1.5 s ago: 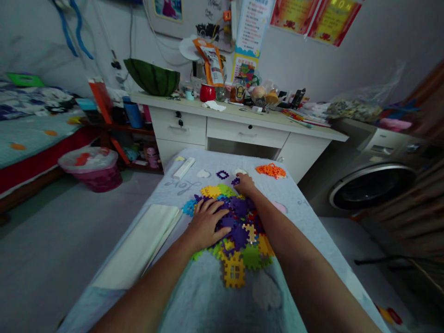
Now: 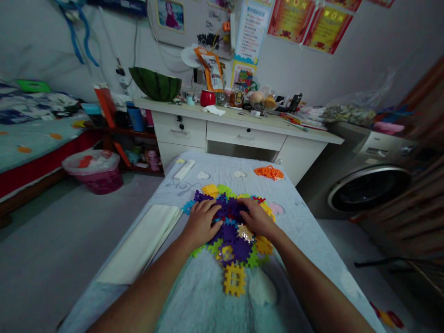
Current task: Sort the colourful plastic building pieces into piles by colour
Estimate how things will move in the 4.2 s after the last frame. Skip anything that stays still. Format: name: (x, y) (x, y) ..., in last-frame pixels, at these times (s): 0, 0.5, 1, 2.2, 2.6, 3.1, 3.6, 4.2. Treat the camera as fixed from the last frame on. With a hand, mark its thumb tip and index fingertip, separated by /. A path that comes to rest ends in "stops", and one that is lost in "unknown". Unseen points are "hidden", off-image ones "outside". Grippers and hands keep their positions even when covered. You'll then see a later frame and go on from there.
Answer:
left hand: (220, 221)/(222, 209) (220, 220)/(221, 209) (223, 221)/(224, 204) (224, 200)/(222, 189) (226, 199)/(225, 189) (232, 209)/(232, 206) (238, 217)/(234, 206) (232, 212)/(229, 196)
right hand: (242, 212)/(234, 203) (244, 196)/(240, 192) (246, 204)/(244, 199) (241, 213)/(240, 204) (243, 219)/(242, 209) (258, 209)/(257, 199) (243, 198)/(241, 189) (249, 214)/(249, 202)

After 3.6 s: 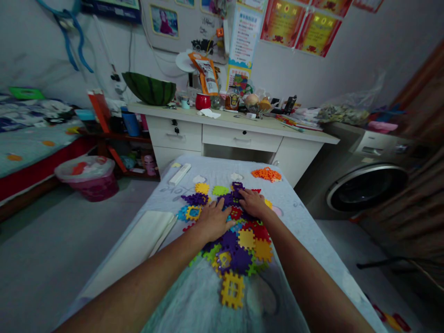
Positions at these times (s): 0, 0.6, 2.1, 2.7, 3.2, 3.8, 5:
left hand: (235, 221)/(230, 209) (228, 216)/(226, 200) (219, 213)/(219, 205) (219, 216)/(219, 205) (216, 211)/(212, 200) (220, 215)/(222, 204) (229, 229)/(233, 225)
right hand: (240, 201)/(238, 192) (246, 218)/(247, 205) (248, 203)/(241, 197) (232, 199)/(228, 195) (240, 191)/(235, 184) (237, 186)/(232, 180) (244, 222)/(240, 212)

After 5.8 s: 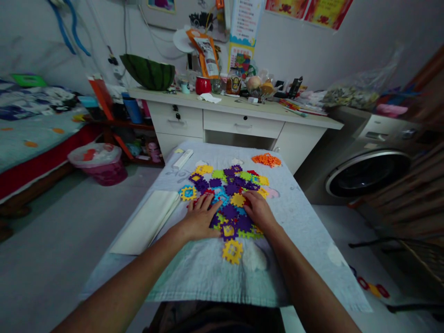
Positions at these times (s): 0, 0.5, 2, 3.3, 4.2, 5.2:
bunch of orange plastic pieces: (266, 160) (266, 160) (266, 160) (266, 160) (262, 158) (256, 164)
left hand: (219, 235)/(222, 202) (224, 200)/(226, 193) (226, 201)/(223, 187) (211, 187)/(207, 179) (206, 182)/(206, 180) (205, 183)/(207, 180)
right hand: (246, 205)/(241, 195) (256, 198)/(261, 190) (251, 202)/(251, 187) (261, 185)/(260, 183) (255, 160)/(271, 151) (254, 168)/(257, 162)

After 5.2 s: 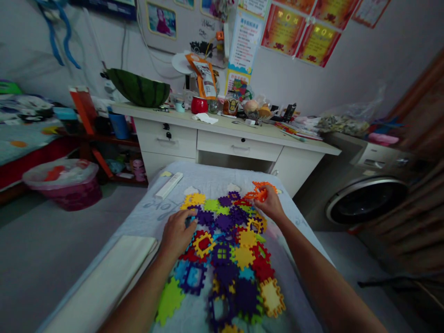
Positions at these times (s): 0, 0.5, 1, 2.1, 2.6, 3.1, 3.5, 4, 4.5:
pile of multicoloured plastic building pieces: (223, 254) (223, 254) (223, 254) (223, 254) (226, 251) (224, 249) (223, 245) stops
bunch of orange plastic pieces: (257, 194) (218, 237) (218, 237) (218, 237) (221, 234) (226, 225) stops
left hand: (195, 220)/(197, 215) (195, 221)/(197, 215) (193, 222)/(197, 215) (191, 220)/(197, 214) (212, 232)/(215, 228) (212, 236)/(207, 225) (219, 247)/(219, 234) (215, 241)/(216, 234) (203, 251)/(204, 235)
right hand: (254, 200)/(258, 191) (251, 188)/(257, 182) (256, 187)/(263, 184) (244, 201)/(245, 195) (238, 224)/(233, 217) (245, 249)/(242, 248) (257, 237)/(254, 227) (260, 235)/(256, 228) (263, 231)/(262, 224)

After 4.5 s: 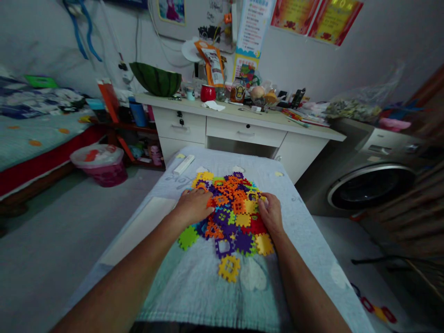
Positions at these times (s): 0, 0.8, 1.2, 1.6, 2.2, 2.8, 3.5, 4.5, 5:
bunch of orange plastic pieces: (228, 194) (227, 191) (228, 193) (228, 193) (226, 194) (216, 196) hidden hidden hidden
left hand: (211, 208)/(212, 199) (212, 223)/(214, 210) (204, 206)/(211, 201) (196, 202)/(200, 191) (212, 212)/(207, 195) (216, 212)/(211, 191) (217, 210)/(207, 190) (226, 189)/(225, 175) (215, 185)/(212, 179)

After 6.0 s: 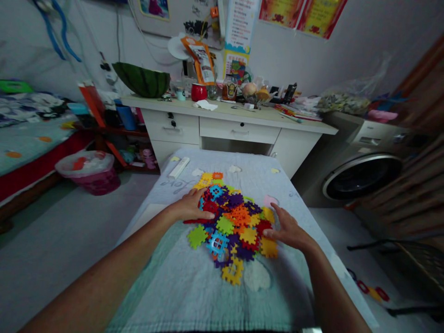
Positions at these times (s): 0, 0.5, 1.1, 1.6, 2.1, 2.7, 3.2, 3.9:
pile of multicoloured plastic building pieces: (232, 220) (233, 217) (233, 217) (230, 215) (228, 219) (229, 217) (227, 210) (226, 205)
left hand: (211, 217)/(210, 189) (222, 230)/(217, 193) (234, 205)/(230, 189) (226, 191)/(225, 175) (212, 203)/(217, 191) (209, 275)/(215, 215) (220, 236)/(225, 209) (221, 204)/(216, 179)
right hand: (264, 231)/(270, 205) (254, 242)/(257, 203) (245, 209)/(246, 193) (242, 200)/(242, 183) (252, 193)/(251, 190) (255, 270)/(252, 217) (237, 228)/(233, 207) (241, 197)/(240, 183)

